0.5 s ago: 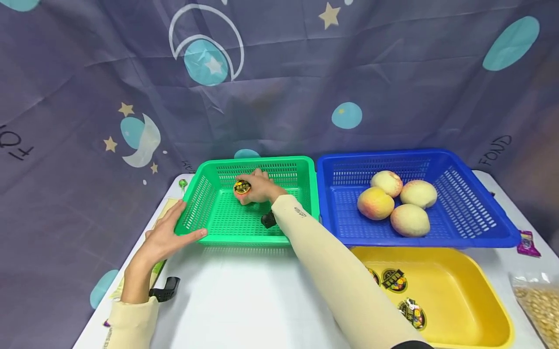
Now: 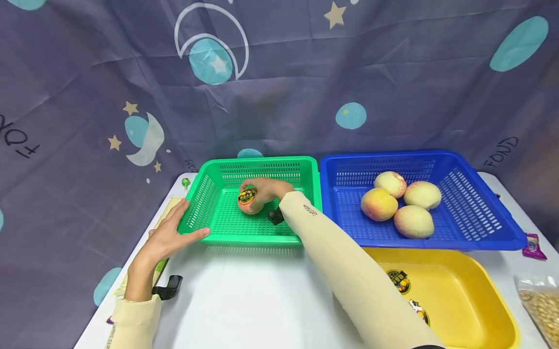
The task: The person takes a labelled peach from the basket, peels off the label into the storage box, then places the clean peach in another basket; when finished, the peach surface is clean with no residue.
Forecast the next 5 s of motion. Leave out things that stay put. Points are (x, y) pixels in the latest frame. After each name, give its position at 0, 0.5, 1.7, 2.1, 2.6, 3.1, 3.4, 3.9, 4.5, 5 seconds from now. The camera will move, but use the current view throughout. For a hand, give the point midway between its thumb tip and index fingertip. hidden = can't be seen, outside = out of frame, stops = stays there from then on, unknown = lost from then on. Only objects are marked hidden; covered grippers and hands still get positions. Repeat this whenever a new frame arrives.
pink-red peach: (250, 201) (253, 204) (320, 253) (314, 287) (310, 285) (316, 282) (316, 287) (313, 291) (310, 286) (310, 286)
round black and yellow label: (247, 195) (250, 199) (321, 246) (311, 281) (308, 279) (318, 278) (321, 286) (319, 292) (357, 263) (437, 280)
left hand: (203, 214) (204, 214) (216, 217) (270, 273) (304, 286) (321, 284) (323, 288) (323, 288) (318, 286) unknown
right hand: (252, 202) (256, 206) (320, 254) (316, 288) (315, 283) (323, 276) (316, 276) (321, 288) (366, 258) (439, 273)

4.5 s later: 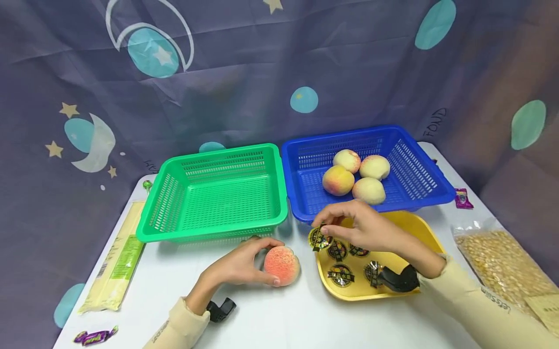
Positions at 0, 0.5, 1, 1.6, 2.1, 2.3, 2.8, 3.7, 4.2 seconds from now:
pink-red peach: (281, 267) (281, 266) (281, 265) (281, 265) (282, 267) (284, 270) (302, 249) (327, 144) (324, 150)
round black and yellow label: (320, 238) (387, 242) (396, 250) (393, 252) stops
right hand: (327, 232) (389, 235) (399, 251) (398, 251) (401, 242) (414, 217) (425, 175) stops

